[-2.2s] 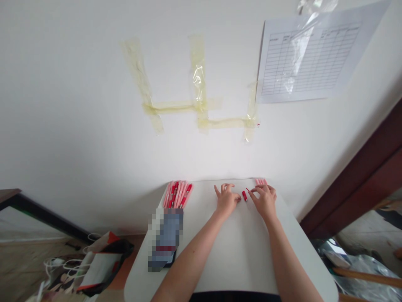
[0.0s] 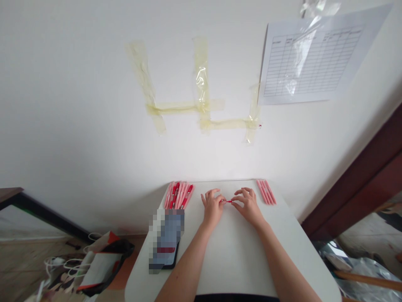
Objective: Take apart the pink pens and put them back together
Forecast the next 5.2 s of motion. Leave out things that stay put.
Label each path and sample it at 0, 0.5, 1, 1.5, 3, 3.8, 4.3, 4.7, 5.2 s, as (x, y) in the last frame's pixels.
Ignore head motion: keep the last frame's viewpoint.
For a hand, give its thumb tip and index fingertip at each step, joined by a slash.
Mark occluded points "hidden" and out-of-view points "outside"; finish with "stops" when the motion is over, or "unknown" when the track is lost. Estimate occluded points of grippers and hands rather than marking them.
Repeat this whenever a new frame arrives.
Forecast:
thin red ink refill: (230, 201) (230, 201) (232, 201) (237, 200) (251, 202) (242, 202) (234, 202) hidden hidden
right hand: (233, 202)/(231, 200) (232, 203)/(231, 201) (232, 202)/(231, 201) (236, 200)/(236, 201) (252, 204)/(251, 203) (249, 203)/(246, 197) (248, 204)/(246, 197) (245, 206)/(242, 203) (245, 206)/(241, 200)

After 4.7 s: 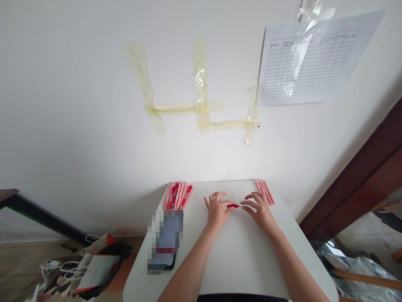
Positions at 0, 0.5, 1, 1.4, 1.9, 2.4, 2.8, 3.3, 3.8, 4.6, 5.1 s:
red pen cap: (236, 206) (236, 206) (239, 204) (240, 198) (240, 193) (239, 191) (238, 191) (242, 189) (246, 190) (246, 194) (244, 199)
left hand: (233, 209)/(234, 205) (232, 209)/(233, 206) (224, 206)/(221, 197) (219, 203)/(219, 202) (220, 203)/(220, 201) (224, 205)/(224, 199) (222, 204)/(222, 204) (224, 205)/(224, 203) stops
right hand: (243, 206)/(241, 203) (244, 206)/(239, 200) (245, 204)/(243, 202) (245, 201)/(243, 201) (243, 198)/(242, 192) (241, 197)/(240, 188) (240, 196)/(239, 189) (243, 194)/(244, 187) (244, 195)/(248, 185) (242, 196)/(249, 192) (238, 201)/(240, 198)

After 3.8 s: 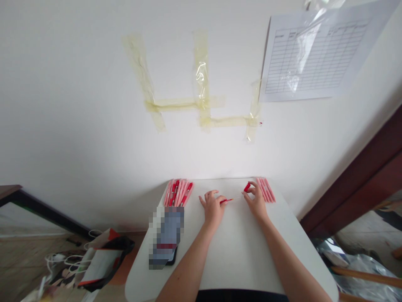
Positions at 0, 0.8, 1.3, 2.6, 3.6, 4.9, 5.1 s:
red pen cap: (247, 187) (247, 191) (244, 196) (243, 197) (241, 199) stops
right hand: (244, 192)/(248, 183) (243, 193)/(250, 189) (239, 198)/(240, 195) (238, 198)/(239, 198) (237, 200)/(237, 200) (239, 198)/(237, 202) (237, 201)/(237, 198)

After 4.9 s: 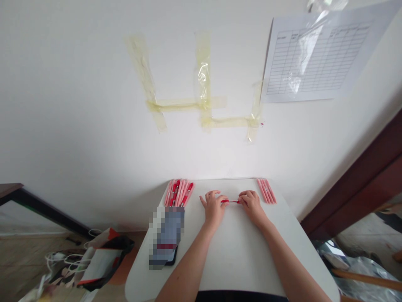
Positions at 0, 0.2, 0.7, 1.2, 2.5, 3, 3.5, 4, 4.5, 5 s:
clear pen barrel with red grip: (231, 201) (230, 201) (231, 201) (230, 203) (234, 194) (239, 199) (248, 197) (256, 192) (255, 195) (258, 191)
red pen cap: (242, 201) (242, 201) (242, 201) (242, 203) (245, 188) (247, 188) (252, 183) (253, 184) (251, 187) (254, 183)
left hand: (227, 204)/(228, 201) (226, 203)/(227, 201) (226, 204)/(228, 202) (227, 204)/(228, 203) (226, 201)/(228, 199) (234, 209)/(234, 206) (233, 207)/(233, 204) (231, 205)/(231, 205) stops
right hand: (240, 199)/(238, 203) (238, 202)/(238, 198) (239, 199)/(239, 203) (239, 198)/(240, 205) (247, 193)/(249, 193) (244, 193)/(245, 193) (250, 188)/(251, 190) (256, 190)/(256, 191) (257, 196)/(256, 194) (261, 192)/(259, 193)

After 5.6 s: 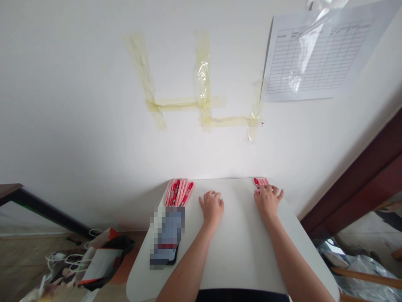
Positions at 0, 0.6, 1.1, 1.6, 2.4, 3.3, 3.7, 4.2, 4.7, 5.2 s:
pink pen: (185, 194) (186, 191) (188, 188) (202, 192) (229, 202) (230, 197) stops
left hand: (220, 201)/(220, 195) (195, 195)/(192, 188) (193, 194)/(194, 191) (203, 193)/(205, 192) (225, 203)/(226, 200) (219, 199)/(220, 198) stops
right hand: (259, 191)/(258, 189) (247, 195)/(245, 193) (248, 195)/(246, 194) (248, 194)/(246, 193) (236, 202)/(234, 201) (242, 198)/(240, 197) (242, 197)/(240, 195) (243, 196)/(241, 196) (243, 195)/(242, 189) (243, 195)/(242, 194)

